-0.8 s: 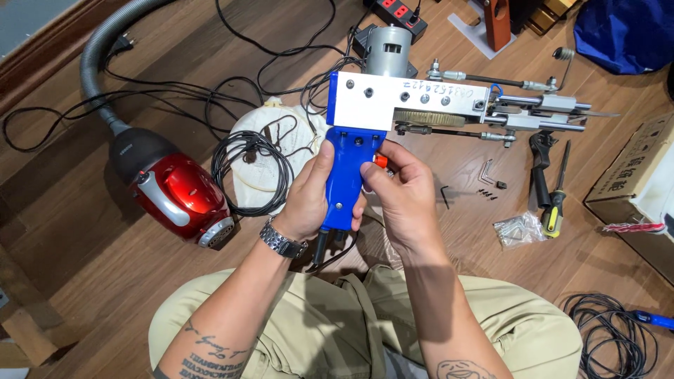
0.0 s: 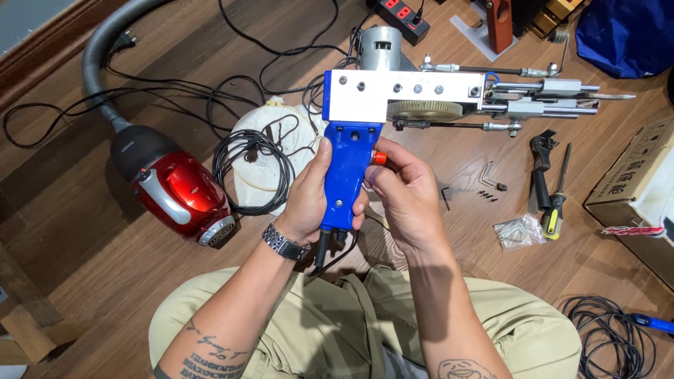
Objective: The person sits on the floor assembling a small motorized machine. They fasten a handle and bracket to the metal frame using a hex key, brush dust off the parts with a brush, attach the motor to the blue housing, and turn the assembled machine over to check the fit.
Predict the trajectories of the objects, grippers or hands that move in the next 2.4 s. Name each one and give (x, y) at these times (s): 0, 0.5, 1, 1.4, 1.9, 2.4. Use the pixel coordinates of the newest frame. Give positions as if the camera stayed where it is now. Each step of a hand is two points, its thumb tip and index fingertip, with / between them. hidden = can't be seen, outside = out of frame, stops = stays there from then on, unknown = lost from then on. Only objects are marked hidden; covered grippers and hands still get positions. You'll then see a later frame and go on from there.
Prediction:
blue and silver tufting gun: (388, 105) (383, 106) (386, 109) (385, 115) (386, 110) (396, 120)
left hand: (322, 140)/(362, 168) (326, 140)/(363, 165) (300, 140)/(364, 165) (305, 146)/(362, 168) (304, 144)/(356, 165) (391, 194)/(379, 150)
right hand: (360, 169)/(358, 138) (372, 171)/(367, 142) (407, 180)/(401, 169) (293, 219)/(309, 186) (297, 220)/(305, 194) (397, 198)/(420, 156)

